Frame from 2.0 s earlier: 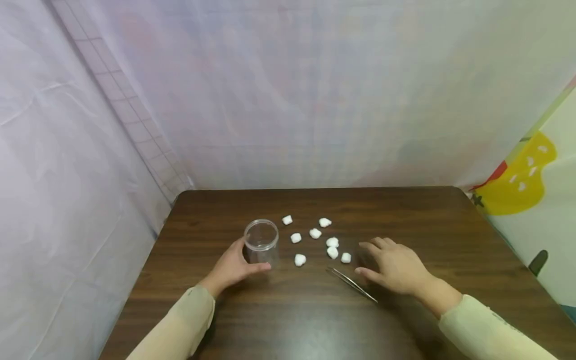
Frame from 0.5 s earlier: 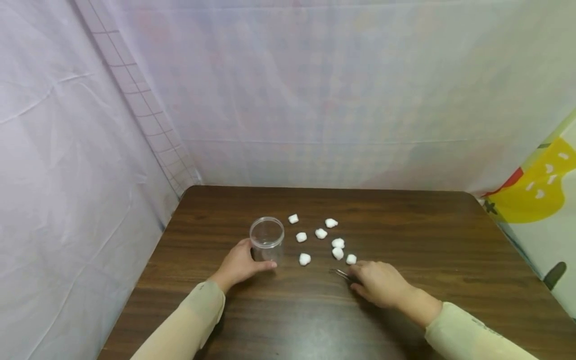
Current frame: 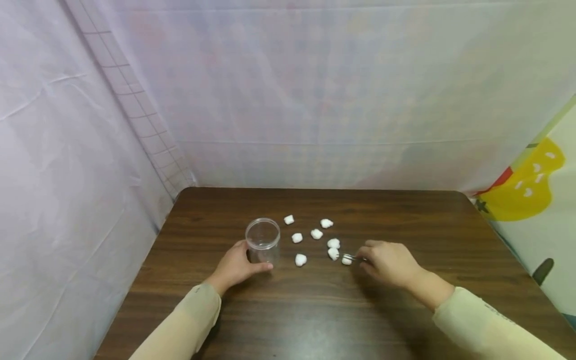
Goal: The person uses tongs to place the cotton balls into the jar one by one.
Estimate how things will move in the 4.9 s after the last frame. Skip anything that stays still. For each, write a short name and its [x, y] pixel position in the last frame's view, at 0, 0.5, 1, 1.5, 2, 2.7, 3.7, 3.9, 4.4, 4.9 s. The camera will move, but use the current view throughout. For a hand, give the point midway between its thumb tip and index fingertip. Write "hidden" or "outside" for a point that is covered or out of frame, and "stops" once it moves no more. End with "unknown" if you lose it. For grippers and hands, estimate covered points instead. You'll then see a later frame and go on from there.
metal tongs: [358, 259] [365, 256] [363, 259] [363, 258] [360, 248] [307, 216] [280, 226] [283, 224] [337, 231] [351, 245]
white cotton ball: [347, 260] [347, 260] [346, 260] [347, 260] [344, 251] [290, 221] [265, 252] stops
right hand: [366, 261] [378, 258] [375, 260] [376, 258] [372, 248] [321, 216] [296, 225] [298, 223] [347, 232] [362, 245]

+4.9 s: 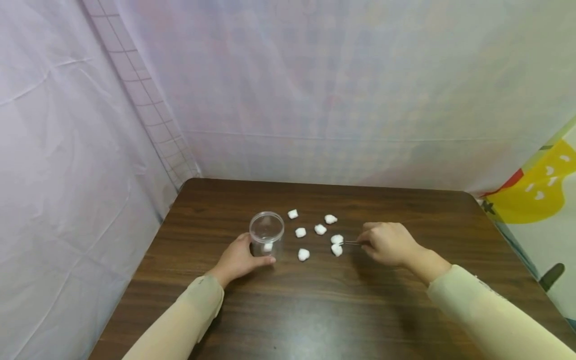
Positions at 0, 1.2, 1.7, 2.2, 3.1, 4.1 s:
metal tongs: [356, 242] [354, 248] [354, 248] [355, 247] [353, 235] [294, 211]
white cotton ball: [337, 250] [337, 250] [337, 250] [339, 251] [336, 237] [277, 215]
right hand: [367, 243] [365, 248] [365, 247] [366, 247] [363, 235] [310, 211]

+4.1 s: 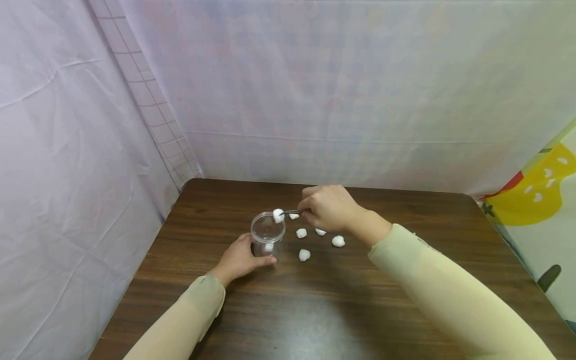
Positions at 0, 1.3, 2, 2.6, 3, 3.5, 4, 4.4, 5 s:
metal tongs: [295, 211] [314, 221] [364, 239] [358, 238] [357, 239] [356, 241] [355, 241] [357, 238] [354, 235]
white cotton ball: [278, 215] [280, 244] stops
right hand: [310, 211] [325, 222] [374, 240] [369, 238] [367, 240] [367, 241] [367, 240] [369, 238] [365, 235]

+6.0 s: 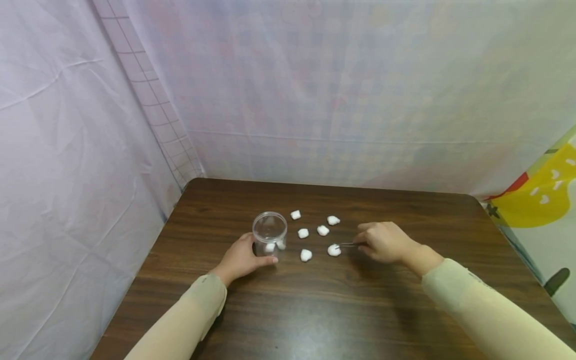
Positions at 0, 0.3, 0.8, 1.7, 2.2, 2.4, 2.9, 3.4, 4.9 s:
metal tongs: [352, 245] [350, 246] [349, 247] [351, 241] [344, 229] [336, 224] [306, 211] [288, 219] [336, 236]
white cotton ball: [334, 250] [334, 250] [334, 250] [335, 244] [327, 233] [318, 227] [288, 216] [273, 224] [279, 252]
right hand: [365, 244] [363, 246] [362, 248] [364, 240] [355, 229] [347, 223] [320, 212] [305, 217] [347, 236]

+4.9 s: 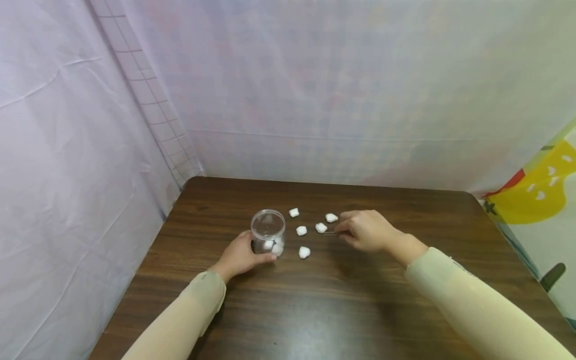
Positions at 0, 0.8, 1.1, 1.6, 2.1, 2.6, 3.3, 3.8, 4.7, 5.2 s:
metal tongs: [334, 233] [331, 245] [323, 246] [320, 246] [320, 248] [320, 247] [331, 240] [325, 221] [288, 217] [290, 219]
white cotton ball: [304, 252] [304, 252] [304, 252] [304, 252] [304, 252] [305, 252] [315, 244] [307, 225] [272, 224] [274, 240]
right hand: [345, 233] [341, 245] [336, 245] [333, 247] [333, 248] [333, 246] [344, 239] [338, 223] [304, 217] [305, 219]

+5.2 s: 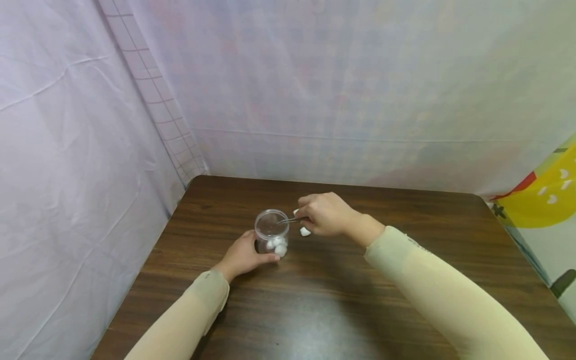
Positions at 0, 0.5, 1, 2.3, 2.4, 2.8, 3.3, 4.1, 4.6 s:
metal tongs: [293, 219] [324, 215] [350, 225] [341, 227] [340, 227] [340, 228] [343, 227] [336, 219] [311, 207]
white cotton ball: [325, 229] [325, 229] [325, 229] [325, 229] [325, 229] [326, 229] [327, 230] [318, 222] [292, 210]
right hand: [308, 220] [335, 219] [359, 227] [353, 228] [353, 228] [353, 229] [354, 228] [348, 220] [324, 209]

